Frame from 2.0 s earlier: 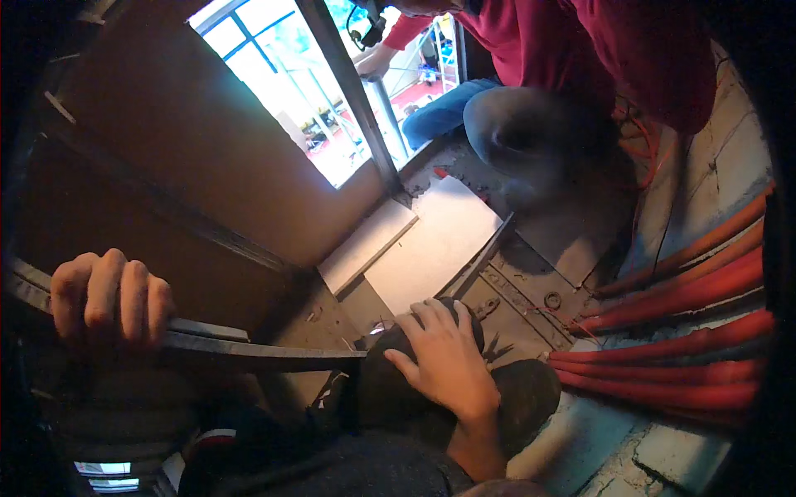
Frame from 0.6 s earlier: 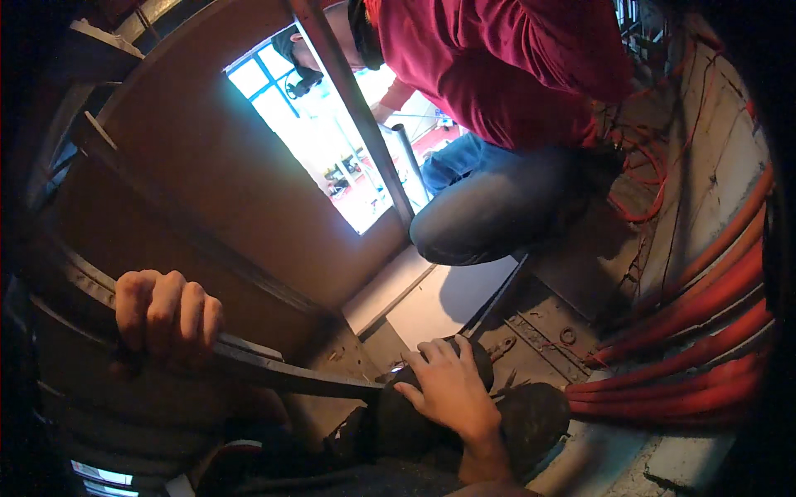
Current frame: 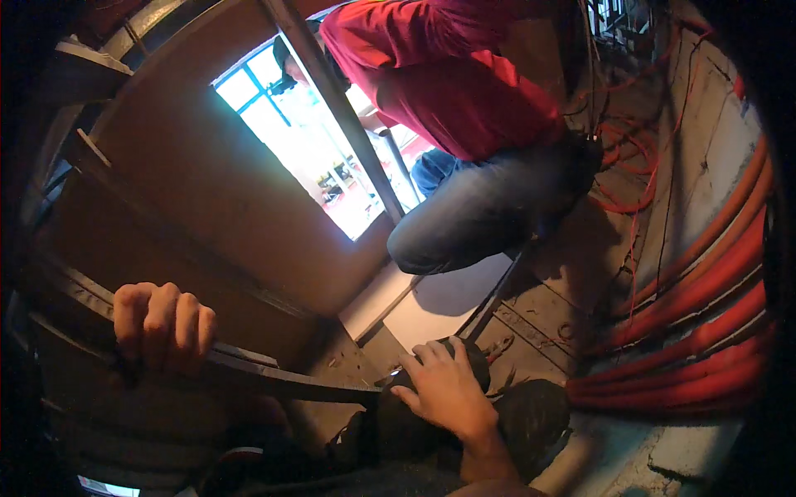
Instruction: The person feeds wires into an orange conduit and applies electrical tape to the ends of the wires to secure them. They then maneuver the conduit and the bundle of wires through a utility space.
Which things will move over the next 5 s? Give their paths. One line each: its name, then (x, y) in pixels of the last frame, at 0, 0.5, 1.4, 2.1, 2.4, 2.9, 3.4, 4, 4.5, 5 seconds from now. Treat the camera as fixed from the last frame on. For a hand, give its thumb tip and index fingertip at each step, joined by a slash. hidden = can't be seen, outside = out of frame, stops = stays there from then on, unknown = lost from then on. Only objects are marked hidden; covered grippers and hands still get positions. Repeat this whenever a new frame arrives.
left hand: (125, 366)/(128, 349) (135, 360)/(135, 357) (94, 315)/(93, 322) (125, 363)/(132, 350) (249, 432)/(234, 405) (617, 288)/(599, 274) (493, 308)/(487, 300) (532, 316)/(529, 306) (532, 310)/(526, 308) (529, 310)/(524, 309)
right hand: (397, 386)/(407, 358) (399, 387)/(408, 359) (401, 390)/(412, 362) (438, 346)/(447, 333) (468, 341)/(480, 336) (540, 317)/(528, 320) (507, 330)/(507, 332) (563, 295)/(575, 296) (605, 281)/(607, 282) (618, 231)/(620, 233)

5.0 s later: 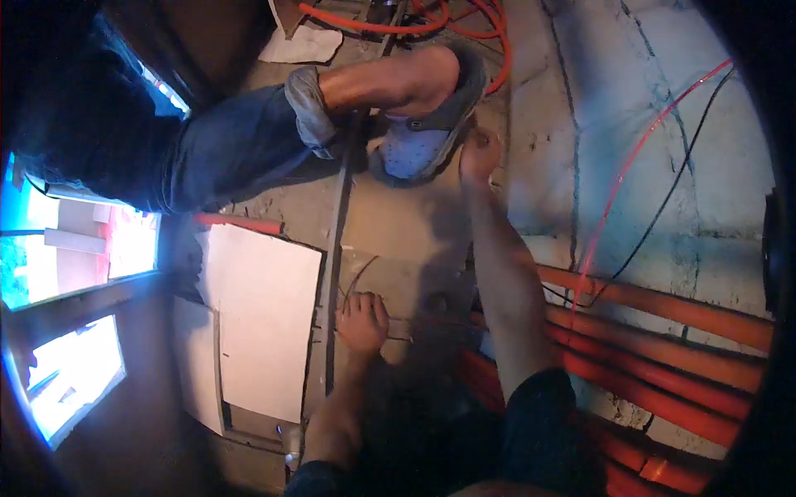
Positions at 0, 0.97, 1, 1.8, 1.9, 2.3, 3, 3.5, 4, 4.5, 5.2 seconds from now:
orange corrugated flexible conduit: (505, 47) (518, 70) (519, 69) (304, 256) (243, 277) (219, 189) (439, 275) (499, 217) (409, 151) (406, 136) (168, 360)
red and black wires: (612, 224) (612, 224) (612, 224) (612, 224) (612, 224) (625, 175) (635, 64) (501, 127) (512, 67) (481, 133) (463, 176)
left hand: (380, 298)/(373, 297) (388, 301)/(381, 302) (386, 301)/(379, 302) (382, 308)/(369, 304) (400, 318)/(384, 313) (231, 219)/(236, 229) unknown
right hand: (479, 135)/(482, 135) (464, 127)/(466, 125) (465, 130)/(472, 126) outside outside unknown

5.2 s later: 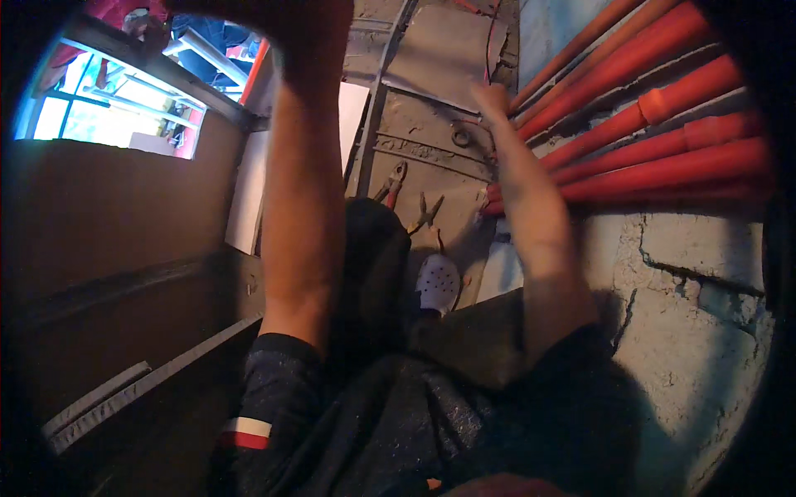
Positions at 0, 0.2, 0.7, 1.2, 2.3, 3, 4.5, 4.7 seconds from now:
orange corrugated flexible conduit: (256, 72) (389, 49) (387, 89) (433, 21) (417, 5) (443, 28) (380, 81) (374, 84)
red and black wires: (488, 75) (467, 43) (484, 37) (505, 23) (490, 25) (478, 5) (434, 46) (435, 38)
left hand: outside outside outside (487, 44)/(475, 50) (450, 18)/(432, 18) (482, 60)/(474, 58) (433, 15)/(414, 13) (430, 27)/(412, 23)
right hand: (471, 70)/(482, 92) (460, 44)/(466, 72) outside outside outside outside outside outside

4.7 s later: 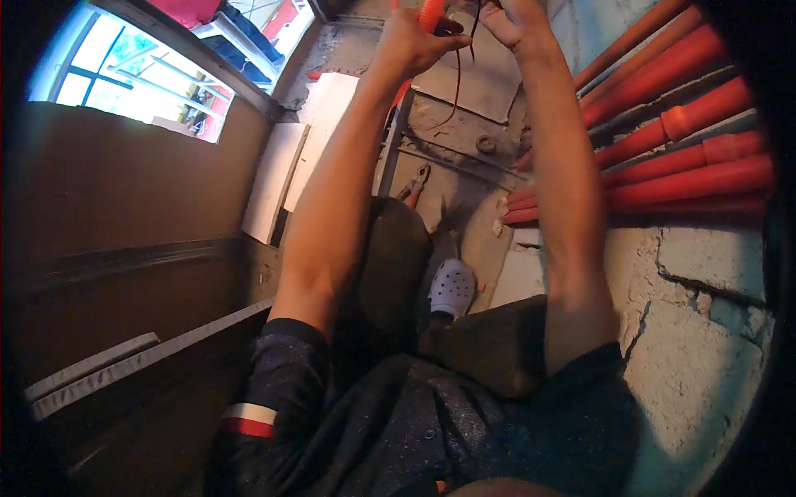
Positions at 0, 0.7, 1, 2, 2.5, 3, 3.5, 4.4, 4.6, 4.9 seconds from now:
orange corrugated flexible conduit: (404, 84) (480, 51) (506, 56) (398, 6) (415, 7) (473, 17) (475, 26) (484, 40) (471, 10) (472, 16)
red and black wires: (466, 43) (540, 24) (529, 8) (444, 30) (479, 38) (516, 27) (522, 21) outside (490, 15) (498, 18)
left hand: (463, 33)/(445, 28) (512, 80)/(512, 76) (524, 92)/(512, 81) (424, 1)/(421, 16) (445, 1)/(432, 18) (503, 44)/(483, 41) (502, 63)/(477, 52) (494, 72)/(485, 59) (494, 38)/(484, 30) (482, 37)/(465, 28)
right hand: outside outside outside (446, 22)/(432, 25) outside/(458, 4) outside outside outside outside outside

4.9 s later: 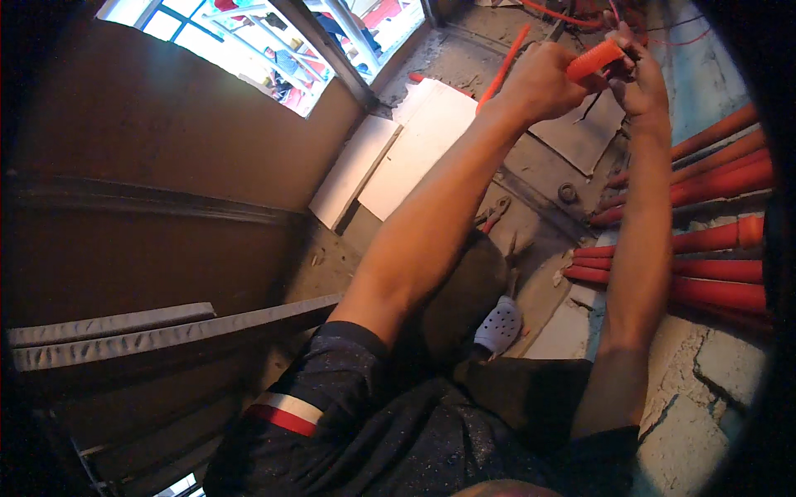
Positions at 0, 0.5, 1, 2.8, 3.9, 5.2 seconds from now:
orange corrugated flexible conduit: (587, 65) (585, 64) (590, 48) (504, 108) (561, 76) (549, 94)
red and black wires: (609, 72) (611, 72) (624, 46) (611, 62) (626, 61) (619, 77)
left hand: (593, 88)/(578, 74) (595, 87)/(585, 70) (580, 71)/(581, 60) (574, 48)/(556, 55) (599, 89)/(601, 87) (607, 99)/(601, 91)
right hand: (614, 24)/(597, 13) (621, 50)/(617, 26) (622, 32)/(621, 22) (658, 25)/(654, 17) (657, 24)/(658, 27) (633, 16)/(623, 6)

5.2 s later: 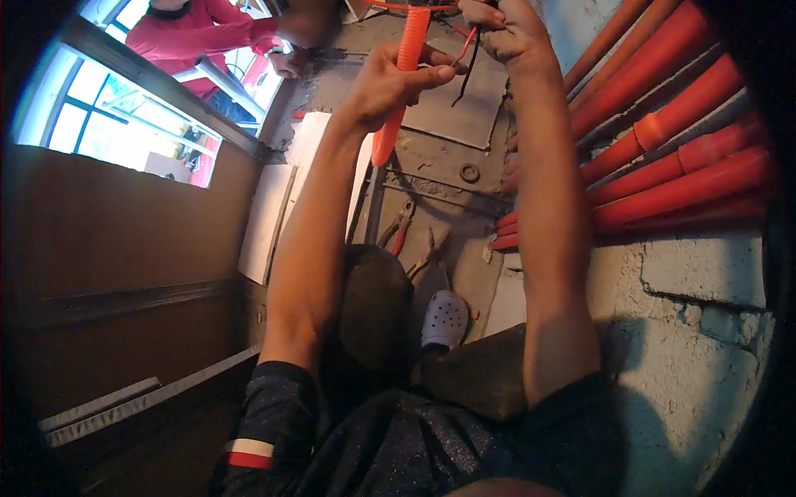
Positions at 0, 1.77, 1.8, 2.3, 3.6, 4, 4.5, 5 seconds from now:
orange corrugated flexible conduit: (399, 93) (358, 66) (360, 61) (388, 20) (422, 55) (396, 39) (448, 63) (444, 57)
red and black wires: (470, 47) (487, 30) (489, 26) (481, 19) (467, 35) (436, 28) (457, 21) (466, 24)
left hand: (456, 75)/(453, 69) (303, 5)/(341, 1) (313, 0)/outside (424, 0)/(419, 10) (457, 76)/(442, 68) (437, 45)/(421, 42) (468, 65)/(460, 61) (460, 67)/(442, 57)

